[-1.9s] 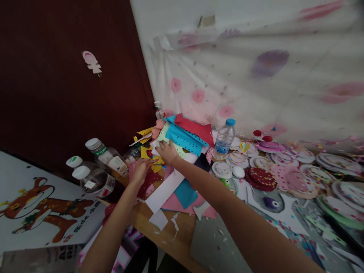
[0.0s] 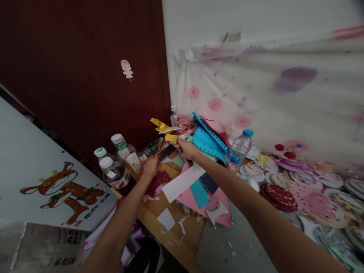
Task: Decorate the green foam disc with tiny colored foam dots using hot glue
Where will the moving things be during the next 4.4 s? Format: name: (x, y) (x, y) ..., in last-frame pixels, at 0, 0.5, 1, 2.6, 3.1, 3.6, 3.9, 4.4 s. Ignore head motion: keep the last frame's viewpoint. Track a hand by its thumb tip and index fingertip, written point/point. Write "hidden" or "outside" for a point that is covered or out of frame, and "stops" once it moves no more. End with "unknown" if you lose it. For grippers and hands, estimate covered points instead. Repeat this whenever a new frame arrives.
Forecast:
left hand: (161, 163)/(159, 158) (164, 160)/(162, 156) (166, 157)/(164, 153) (172, 163)/(170, 159) (170, 151)/(169, 148) (168, 149)/(166, 146) (166, 149)/(165, 148) (163, 171)/(161, 167)

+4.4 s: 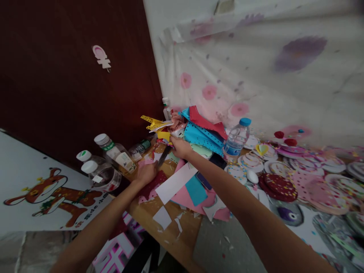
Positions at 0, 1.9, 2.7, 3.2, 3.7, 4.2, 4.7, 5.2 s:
black smartphone: (209, 174) (215, 167) (193, 161) stops
green foam disc with colored dots: hidden (286, 242) (286, 242) (286, 242) (286, 242) (286, 242) (286, 241) outside
left hand: (158, 169)/(156, 165) (226, 171)/(210, 159) (207, 163)/(189, 157) (251, 211)/(259, 214) (279, 207)/(289, 207) (262, 209)/(266, 208) (264, 227)/(268, 230) outside
right hand: (169, 149)/(169, 143) outside unknown

